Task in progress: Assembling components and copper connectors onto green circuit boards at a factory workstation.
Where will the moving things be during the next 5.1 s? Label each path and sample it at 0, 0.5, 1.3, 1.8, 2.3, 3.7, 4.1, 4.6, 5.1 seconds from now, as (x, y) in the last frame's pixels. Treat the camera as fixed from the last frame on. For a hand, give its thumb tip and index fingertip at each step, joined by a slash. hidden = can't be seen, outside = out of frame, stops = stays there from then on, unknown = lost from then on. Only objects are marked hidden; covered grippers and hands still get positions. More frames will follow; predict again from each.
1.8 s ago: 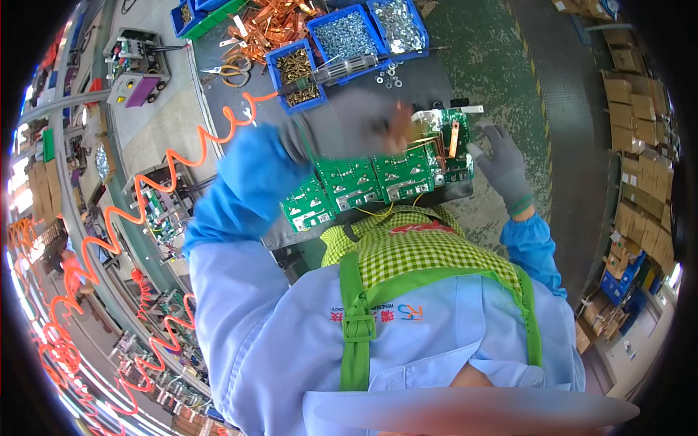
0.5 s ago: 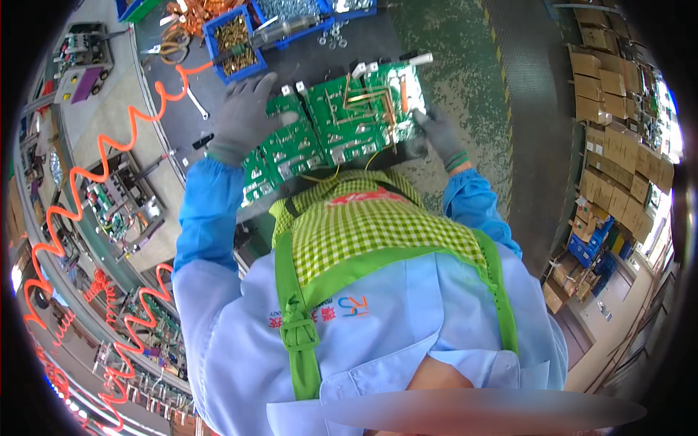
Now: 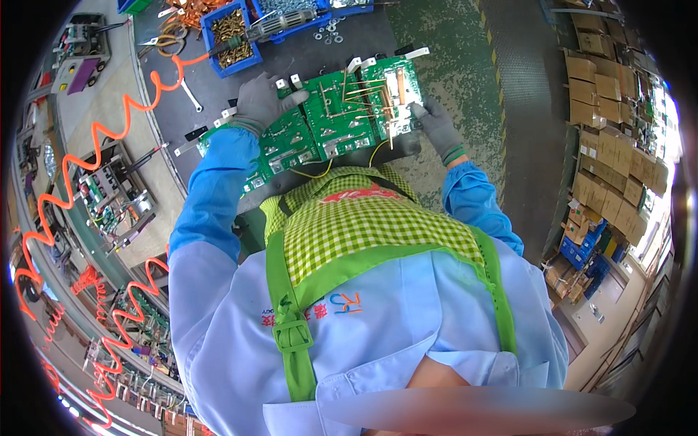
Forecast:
handful of brass bolts: hidden hidden hidden hidden hidden (205, 33) (276, 27) (272, 56) (216, 126)
left hand: (306, 100)/(282, 84) (308, 106)/(284, 92) (233, 38)/(227, 24) (242, 43)/(239, 22) (237, 46)/(241, 23) (214, 29)/(217, 22) (274, 17)/(290, 2) (278, 63)/(268, 39) (179, 131)/(184, 109)
right hand: (414, 106)/(415, 110) (413, 110)/(413, 111) (445, 107)/(445, 106) (446, 116)/(448, 113) (446, 122)/(449, 119) (463, 107)/(462, 102) (362, 3)/(339, 1) (284, 20)/(255, 43) (220, 79)/(205, 100)

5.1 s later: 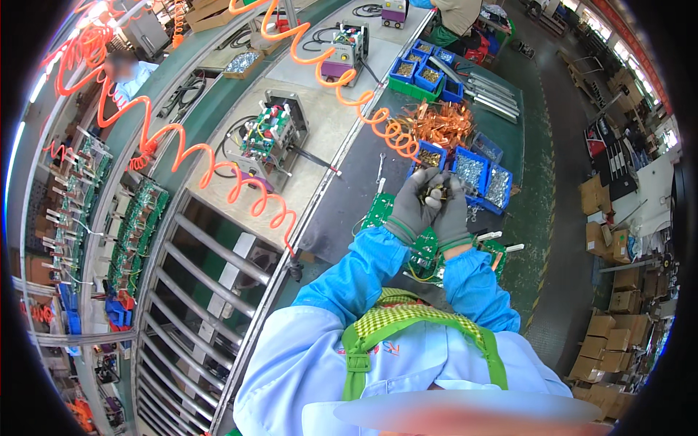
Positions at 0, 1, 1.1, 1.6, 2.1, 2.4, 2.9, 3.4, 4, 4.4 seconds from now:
handful of brass bolts: (436, 193) (377, 242) (366, 243) (340, 248) (341, 243) (360, 259) (364, 258) (359, 255) hidden hidden
bent copper strip: hidden hidden hidden (462, 252) (453, 242) (396, 252) (370, 252) (366, 254) (354, 257) (349, 254)
left hand: (420, 174)/(433, 170) (370, 228)/(385, 224) (362, 231)/(377, 227) (337, 237)/(345, 234) (341, 233)/(345, 230) (362, 242)/(366, 243) (362, 243)/(368, 243) (359, 242)/(369, 244) (356, 248)/(359, 252) (348, 251)/(351, 257)
right hand: (456, 178)/(443, 178) (385, 250)/(386, 236) (415, 254)/(417, 241) (454, 251)/(463, 252) (448, 252)/(455, 256) (396, 265)/(399, 262) (373, 266)/(375, 262) (366, 269)/(367, 264) (471, 200)/(473, 192) (503, 197)/(503, 191)

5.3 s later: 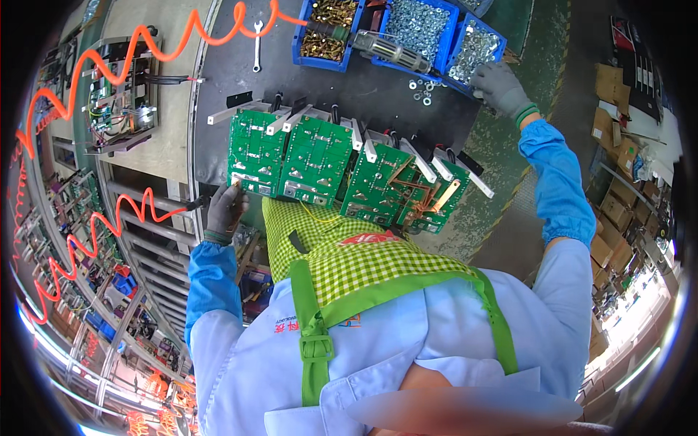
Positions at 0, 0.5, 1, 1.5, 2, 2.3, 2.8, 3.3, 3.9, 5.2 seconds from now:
bent copper strip: (236, 185) (235, 187) (235, 186) (239, 186) (236, 186) (238, 186) (241, 186) (241, 200) (242, 201) (253, 189)
left hand: (232, 188)/(240, 185) (232, 189)/(239, 183) (232, 187)/(239, 182) (234, 185)/(241, 180) (234, 184)/(242, 178) (248, 183)/(253, 177) (244, 172)/(250, 174) (255, 171)/(263, 169) (259, 171)/(265, 168) (270, 165)/(271, 160)
right hand: (478, 92)/(473, 82) (472, 89)/(469, 82) (479, 94)/(479, 83) (472, 94)/(473, 85) (434, 29)/(431, 17) (427, 33)/(424, 31) (435, 35)/(433, 28) (243, 191)/(241, 178) (251, 171)/(245, 161) (254, 175)/(251, 166)

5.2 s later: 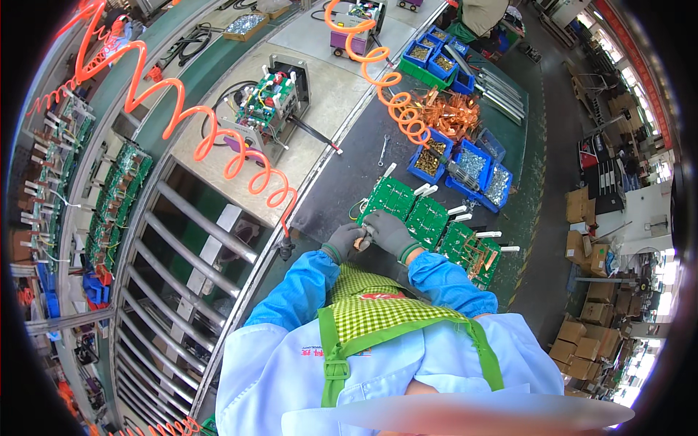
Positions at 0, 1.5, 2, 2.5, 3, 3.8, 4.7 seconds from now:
handful of brass bolts: hidden hidden hidden (350, 269) (396, 279) (380, 273) hidden
left hand: (363, 235)/(364, 233) (365, 232)/(368, 230) (357, 230)/(363, 229) (348, 258)/(357, 259) (393, 261)/(405, 265) (379, 261)/(382, 256) (375, 236)/(378, 237)
right hand: (369, 228)/(367, 222) (370, 225)/(371, 218) (366, 235)/(368, 228) (466, 256)/(471, 251) (455, 245)/(455, 240) (492, 237)/(484, 232) (465, 248)/(468, 247)

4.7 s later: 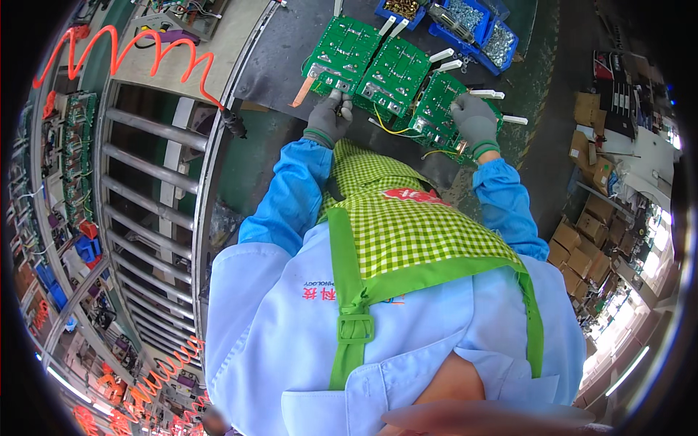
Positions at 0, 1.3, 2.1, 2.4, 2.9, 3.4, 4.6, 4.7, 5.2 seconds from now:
bent copper strip: (459, 109) (346, 101) (333, 106) (328, 111) (333, 106) (338, 111) (349, 110) stops
left hand: (337, 91)/(342, 92) (352, 92)/(355, 98) (334, 95)/(337, 102) (328, 102)/(332, 107) (334, 95)/(338, 103) (343, 95)/(348, 100) (351, 95)/(353, 97) stops
right hand: (456, 109)/(461, 107) (361, 119)/(357, 112) (497, 55)/(498, 49) (495, 53)/(497, 50) (441, 41)/(433, 35) (352, 94)/(350, 88) (354, 84)/(353, 78) stops

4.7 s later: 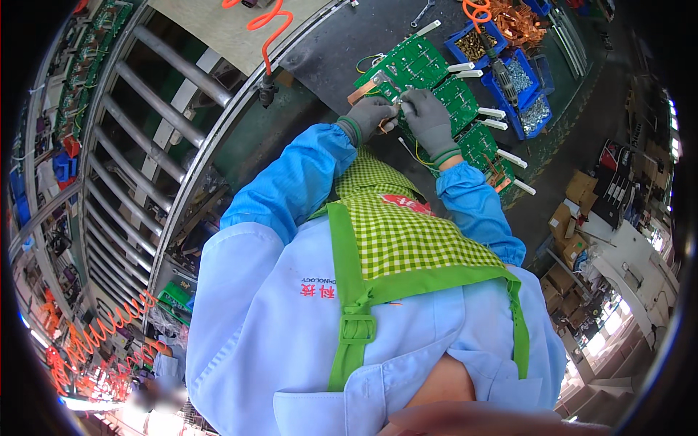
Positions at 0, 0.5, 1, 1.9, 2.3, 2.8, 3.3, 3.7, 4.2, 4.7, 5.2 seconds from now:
bent copper strip: (387, 123) (388, 124) (392, 123) (391, 124) (392, 122) (392, 125) (393, 122) (393, 124) (390, 124) (375, 112) (365, 102)
left hand: (395, 111)/(396, 113) (396, 109)/(396, 113) (398, 111)/(397, 113) (395, 113)/(397, 112) (396, 112)/(398, 111) (395, 113)/(399, 111) (396, 111)/(398, 112) (397, 113)/(399, 112) (394, 112)/(399, 111) (383, 96)/(386, 97) (377, 90)/(383, 93)

